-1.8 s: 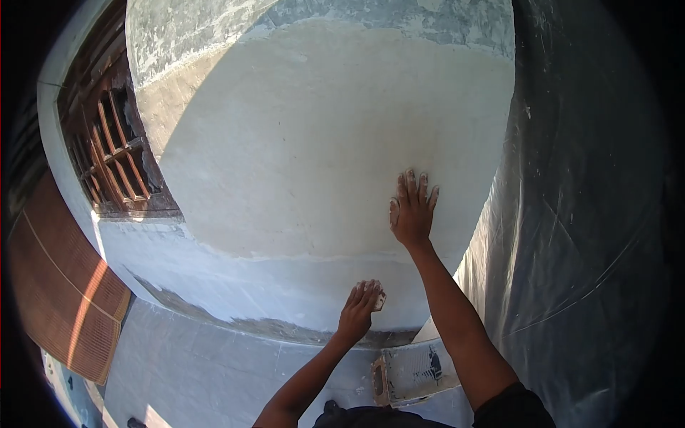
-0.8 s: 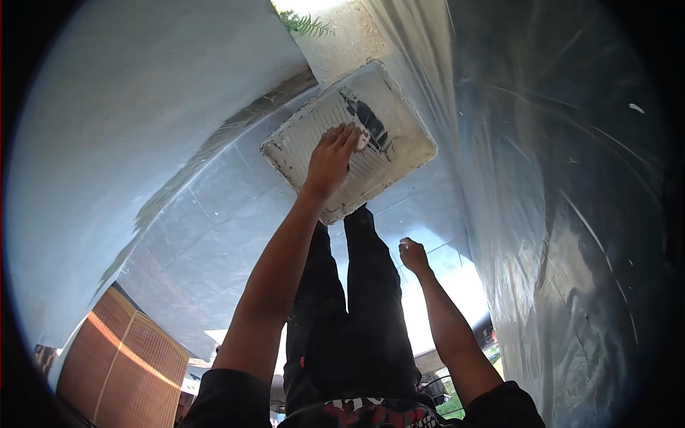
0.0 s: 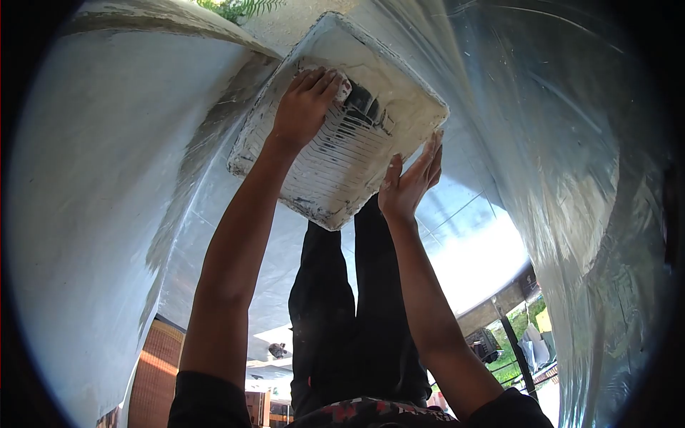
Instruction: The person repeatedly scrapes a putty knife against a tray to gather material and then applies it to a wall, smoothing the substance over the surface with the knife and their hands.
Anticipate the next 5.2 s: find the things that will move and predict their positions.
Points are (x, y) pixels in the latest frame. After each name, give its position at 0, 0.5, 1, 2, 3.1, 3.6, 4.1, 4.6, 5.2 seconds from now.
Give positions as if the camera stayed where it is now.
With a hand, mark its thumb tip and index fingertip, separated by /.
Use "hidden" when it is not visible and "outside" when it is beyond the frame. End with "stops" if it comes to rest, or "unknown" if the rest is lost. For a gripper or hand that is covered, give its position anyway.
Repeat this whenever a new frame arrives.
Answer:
red plaster-covered putty scraper: (333, 87) (329, 91) (336, 95) (227, 204) hidden hidden hidden hidden hidden
left hand: (324, 96)/(337, 76) (321, 100)/(333, 82) (328, 105)/(339, 88) (225, 214)/(223, 179) unknown
right hand: (395, 155)/(428, 133) (386, 145)/(424, 127) (387, 145)/(418, 124) (394, 198)/(422, 153) unknown

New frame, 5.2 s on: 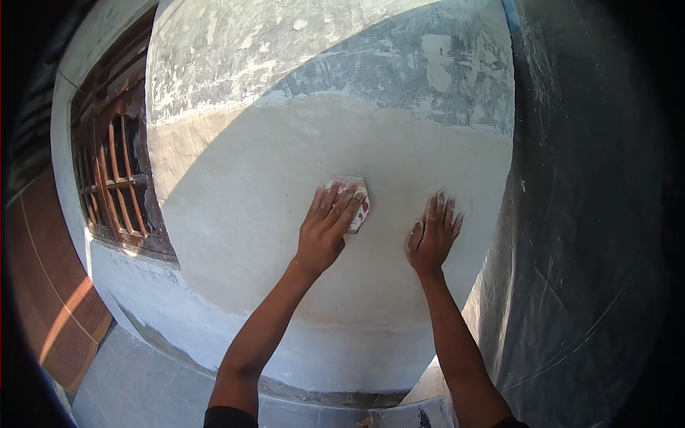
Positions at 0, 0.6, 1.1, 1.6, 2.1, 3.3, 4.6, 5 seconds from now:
red plaster-covered putty scraper: (348, 204) (356, 216) (340, 182) (330, 124) (324, 133) (391, 407) (424, 420) (428, 417)
left hand: (338, 217)/(360, 194) (348, 228)/(367, 204) (335, 200)/(357, 173) (321, 142)/(346, 112) (309, 152)/(337, 127) (387, 413)/(398, 400) (418, 420)/(430, 418) (419, 416)/(432, 414)

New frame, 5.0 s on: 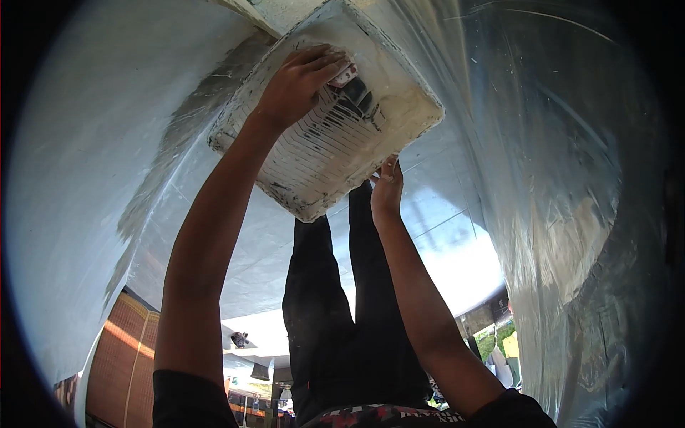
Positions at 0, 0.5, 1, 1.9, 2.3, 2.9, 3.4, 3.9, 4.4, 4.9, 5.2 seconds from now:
red plaster-covered putty scraper: (338, 71) (333, 94) (327, 101) (80, 316) hidden hidden hidden hidden hidden hidden hidden
left hand: (314, 77)/(345, 59) (314, 103)/(347, 85) (304, 114)/(334, 92) (69, 325)/(64, 284) unknown
right hand: (394, 153)/(381, 145) (396, 156)/(378, 151) (396, 161)/(382, 155) (434, 153)/(381, 125) unknown

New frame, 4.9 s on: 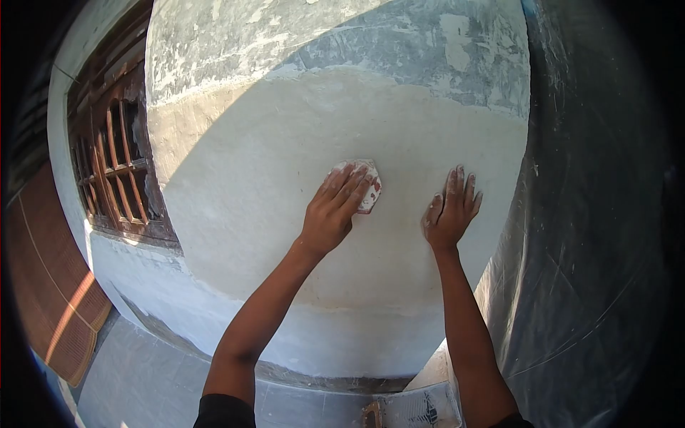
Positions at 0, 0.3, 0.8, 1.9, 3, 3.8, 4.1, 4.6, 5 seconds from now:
red plaster-covered putty scraper: (356, 186) (358, 103) (363, 132) (368, 219) (351, 133) (374, 230) (305, 97) (333, 128) (396, 195)
left hand: (342, 201)/(368, 176) (348, 118)/(376, 90) (342, 150)/(373, 118) (351, 234)/(379, 213) (343, 152)/(365, 119) (358, 237)/(386, 219) (295, 122)/(313, 86) (319, 146)/(342, 113) (384, 207)/(407, 187)

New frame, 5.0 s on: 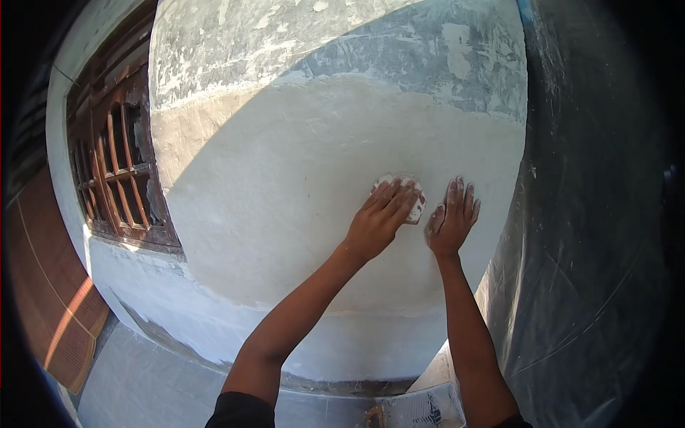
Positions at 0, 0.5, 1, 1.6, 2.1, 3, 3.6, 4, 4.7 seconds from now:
red plaster-covered putty scraper: (401, 199) (377, 159) (330, 104) (347, 103) (407, 346) (426, 413) (433, 413) (440, 397) (437, 404)
left hand: (390, 210)/(412, 191) (367, 174)/(393, 148) (323, 126)/(341, 93) (336, 124)/(357, 87) (399, 357)/(413, 338) (420, 418)/(429, 409) (426, 417)/(437, 413) (433, 399)/(442, 395) (430, 406)/(440, 401)

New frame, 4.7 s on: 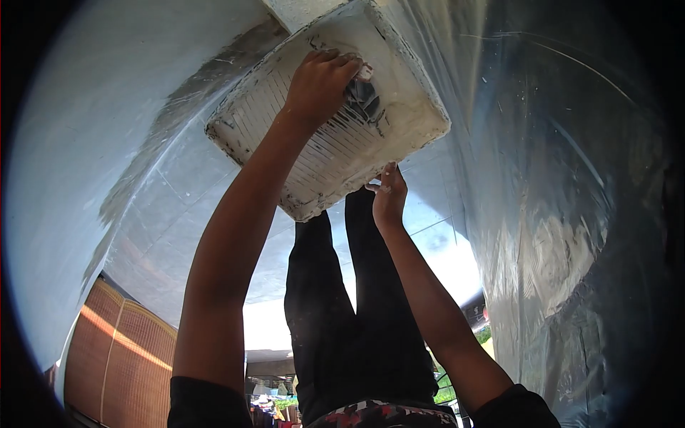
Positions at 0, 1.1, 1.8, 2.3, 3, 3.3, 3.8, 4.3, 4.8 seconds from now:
right hand: (390, 160)/(374, 161) (403, 124)/(367, 133) unknown

